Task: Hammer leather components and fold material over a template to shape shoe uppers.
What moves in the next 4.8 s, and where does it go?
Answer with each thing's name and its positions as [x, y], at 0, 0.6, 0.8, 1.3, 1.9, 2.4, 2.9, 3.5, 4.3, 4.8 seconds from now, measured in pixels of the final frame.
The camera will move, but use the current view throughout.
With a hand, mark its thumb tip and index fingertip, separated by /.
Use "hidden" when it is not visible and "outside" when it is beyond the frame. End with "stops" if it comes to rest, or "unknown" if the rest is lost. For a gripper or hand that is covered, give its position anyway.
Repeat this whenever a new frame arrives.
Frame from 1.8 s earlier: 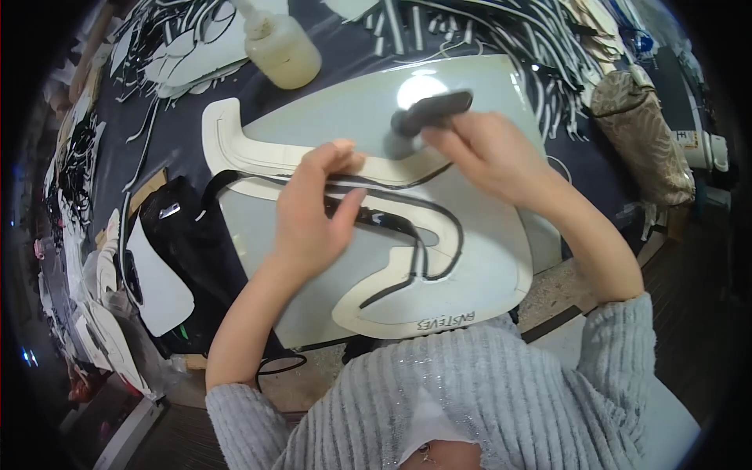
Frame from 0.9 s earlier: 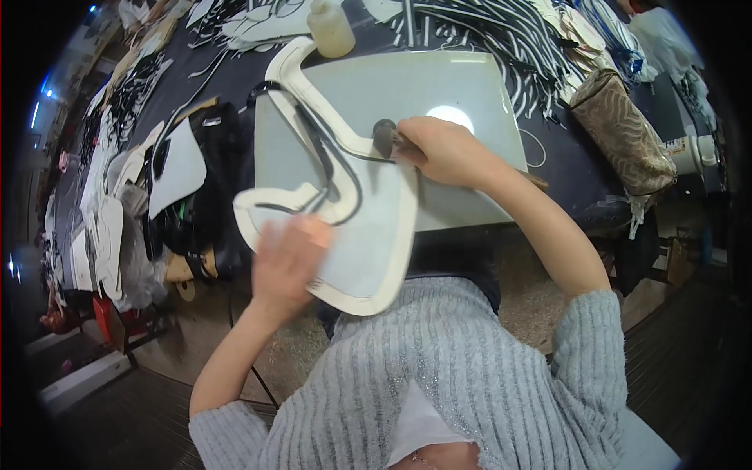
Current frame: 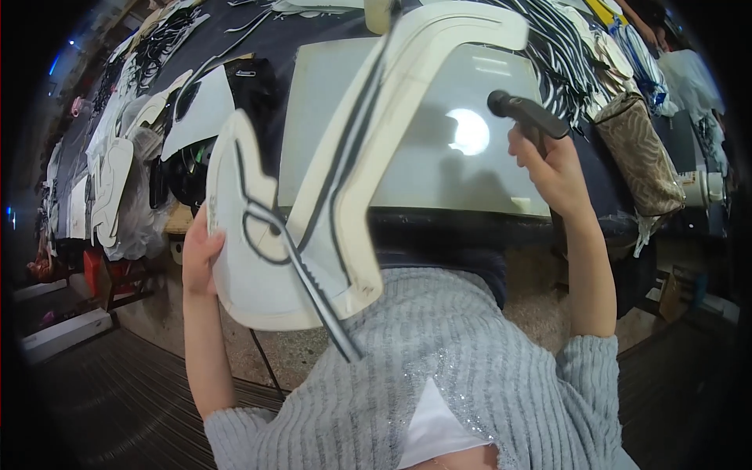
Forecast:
hammer with wooden handle: [528, 115] [510, 153] [458, 162] [432, 125] [421, 145] [427, 159] [424, 158] [427, 167] [420, 175] [413, 176]
cream template with black-trimmed shoe upper: [308, 229] [404, 157] [398, 157] [398, 159] [399, 157] [401, 160] [396, 163] [395, 164] [392, 168] [387, 171]
left hand: [224, 228]/[230, 187] [395, 207]/[412, 168] [400, 191]/[402, 147] [404, 184]/[414, 168] [404, 185]/[410, 158] [401, 183]/[409, 160] [394, 189]/[404, 171] [394, 188]/[404, 169] [386, 197]/[388, 175] [380, 197]/[388, 182]
right hand: [509, 133]/[511, 138] [496, 177]/[493, 170] [449, 184]/[446, 170] [428, 144]/[447, 146] [434, 158]/[456, 158] [438, 171]/[459, 168] [433, 172]/[455, 167] [432, 176]/[456, 171] [426, 187]/[452, 180] [419, 186]/[444, 179]

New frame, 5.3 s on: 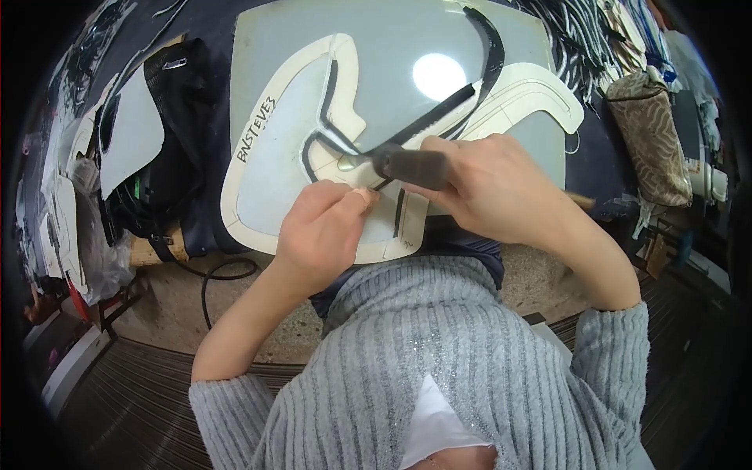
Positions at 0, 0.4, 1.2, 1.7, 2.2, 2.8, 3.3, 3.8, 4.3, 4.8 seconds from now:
hammer with wooden handle: [412, 167] [397, 184] [391, 181] [473, 144] [454, 123] [442, 151] [435, 155] [434, 158] [420, 163] [424, 163]
cream template with black-trimmed shoe upper: [368, 175] [369, 168] [365, 164] [423, 131] [409, 126] [418, 132] stops
left hand: [360, 206]/[370, 193] [352, 206]/[351, 184] [349, 227]/[349, 184] [407, 191]/[410, 138] [408, 192]/[415, 135] [410, 191]/[408, 140] [399, 191]/[412, 150] [390, 190]/[400, 150] [388, 191]/[389, 152] [376, 187]/[386, 139]
right hand: [412, 191]/[445, 180] [403, 201]/[435, 188] [397, 199]/[424, 189] [467, 157]/[485, 158] [449, 143]/[477, 146] [445, 165]/[471, 166] [439, 169]/[467, 165] [436, 173]/[461, 172] [425, 176]/[454, 172] [427, 177]/[454, 174]

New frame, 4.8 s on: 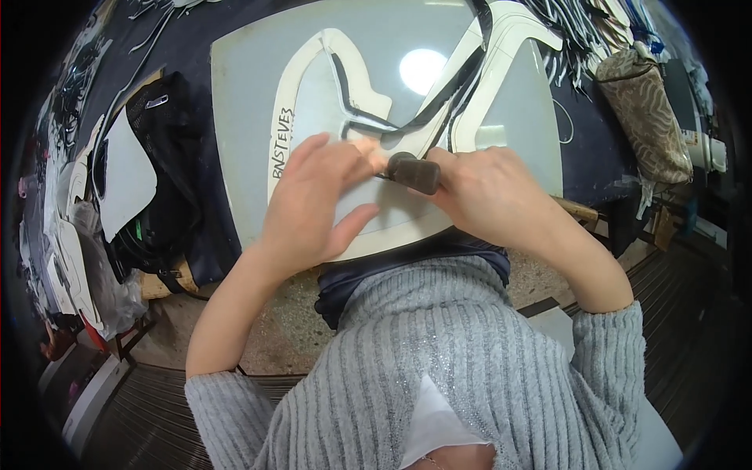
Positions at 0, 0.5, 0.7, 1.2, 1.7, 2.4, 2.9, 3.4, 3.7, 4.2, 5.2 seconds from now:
hammer with wooden handle: [415, 174] [409, 165] [404, 175] [404, 167] [469, 147] [564, 170] [472, 132] [445, 128] [427, 160] [432, 162] [433, 136]
cream template with black-trimmed shoe upper: [405, 142] [402, 139] [406, 144] [410, 140] [413, 161] [315, 160] [387, 147] [391, 141] [392, 142] [394, 142] [387, 147]
left hand: [369, 204]/[372, 157] [368, 208]/[373, 175] [368, 205]/[370, 170] [349, 178]/[342, 98] [315, 59]/[275, 33] [181, 248]/[162, 201] [337, 205]/[279, 162] [395, 199]/[393, 160] [396, 199]/[401, 172] [391, 204]/[387, 171] [388, 200]/[383, 158]
right hand: [419, 188]/[446, 180] [410, 187]/[439, 181] [407, 192]/[438, 186] [407, 187]/[435, 181] [459, 160]/[452, 150] [535, 183]/[520, 178] [459, 152]/[455, 140] [440, 149]/[460, 146] [437, 175]/[466, 168] [436, 179]/[462, 169] [434, 165]/[463, 158]

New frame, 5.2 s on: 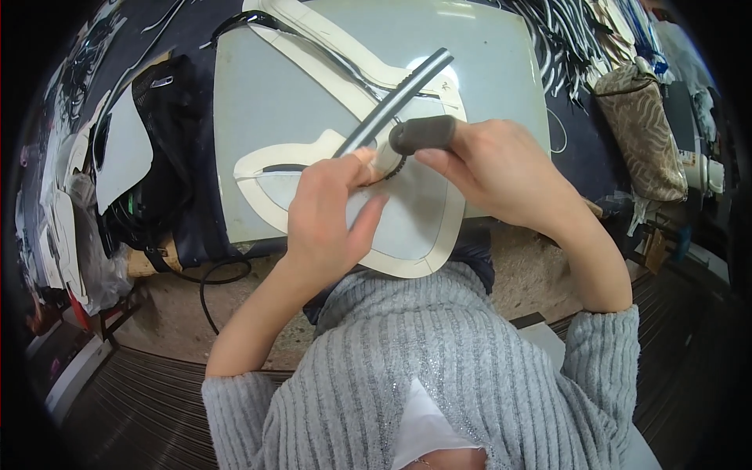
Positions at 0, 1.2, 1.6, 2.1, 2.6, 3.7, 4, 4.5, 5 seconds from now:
hammer with wooden handle: [423, 134] [419, 133] [421, 132] [418, 130] [414, 129] [411, 163] [419, 167] [409, 172] [417, 178]
cream template with black-trimmed shoe upper: [378, 143] [382, 132] [383, 132] [383, 129] [381, 129] [386, 140] [390, 140] [392, 142] [397, 143]
left hand: [375, 194]/[371, 151] [386, 173]/[387, 133] [386, 174]/[385, 131] [382, 171]/[374, 124] [383, 162]/[385, 122] [384, 197]/[383, 174] [371, 199]/[361, 167] [374, 204]/[376, 183] [368, 205]/[372, 173]
right hand: [422, 162]/[452, 159] [417, 157]/[435, 160] [417, 157]/[436, 161] [416, 154]/[435, 158] [420, 153]/[422, 147] [412, 177]/[443, 173] [420, 185]/[450, 177] [420, 188]/[442, 175] [428, 197]/[446, 183]

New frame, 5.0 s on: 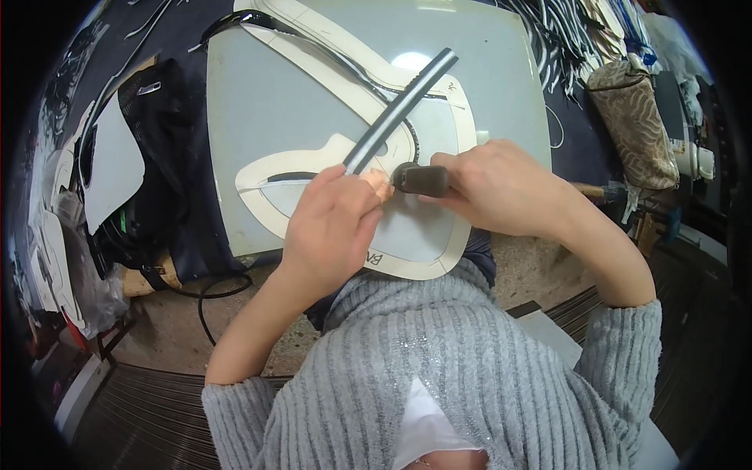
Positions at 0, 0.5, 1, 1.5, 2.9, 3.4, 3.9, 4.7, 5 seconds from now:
hammer with wooden handle: [421, 180] [412, 191] [404, 187] [447, 148] [483, 129] [481, 131] [483, 131] [450, 169] [456, 188]
cream template with black-trimmed shoe upper: [397, 145] [394, 146] [396, 148] [386, 146] [434, 150] [437, 145] [435, 147] [437, 142] [442, 146]
left hand: [373, 210]/[379, 178] [368, 211]/[365, 181] [362, 211]/[367, 187] [336, 212]/[310, 147] [412, 150]/[408, 85] [405, 204]/[422, 151] [408, 201]/[423, 146] [415, 223]/[433, 204] [415, 225]/[429, 210]
right hand: [433, 198]/[450, 183] [423, 207]/[446, 193] [413, 198]/[434, 184] [433, 172]/[436, 165] [478, 145]/[471, 168] [476, 145]/[470, 165] [477, 145]/[471, 166] [453, 193]/[475, 192] [460, 213]/[487, 209]

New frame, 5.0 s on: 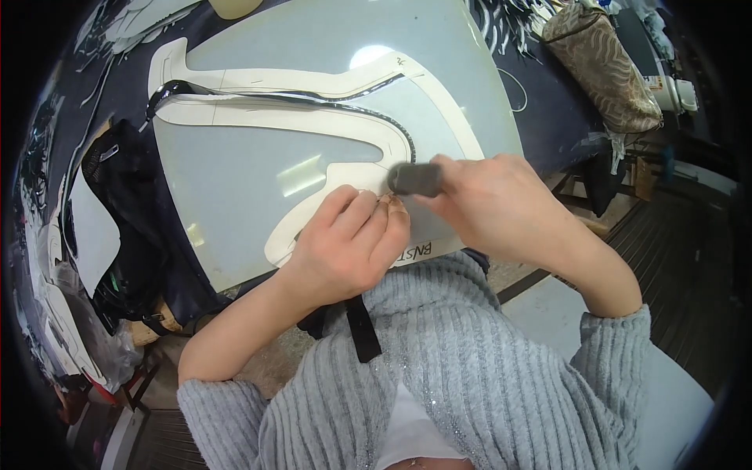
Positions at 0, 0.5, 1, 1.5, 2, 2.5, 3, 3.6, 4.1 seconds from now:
hammer with wooden handle: [416, 179] [423, 203] [426, 195] [391, 199] [400, 204] [401, 220] [399, 211] [419, 204] [415, 201]
cream template with black-trimmed shoe upper: [391, 139] [395, 142] [397, 144] [398, 147] [400, 151] [401, 153] [398, 151] [396, 149] [392, 151]
left hand: [382, 226]/[392, 208] [383, 222]/[392, 209] [362, 229]/[381, 206] [362, 225]/[372, 205] [359, 225]/[370, 194] [362, 225]/[374, 197] [358, 223]/[369, 198] [356, 221]/[362, 193] [342, 227]/[343, 190]
right hand: [425, 205]/[455, 194] [434, 216]/[460, 206] [432, 211]/[456, 200] [401, 216]/[433, 206] [405, 221]/[437, 213] [411, 232]/[438, 219] [412, 224]/[434, 211] [416, 226]/[441, 214] [424, 216]/[436, 206]

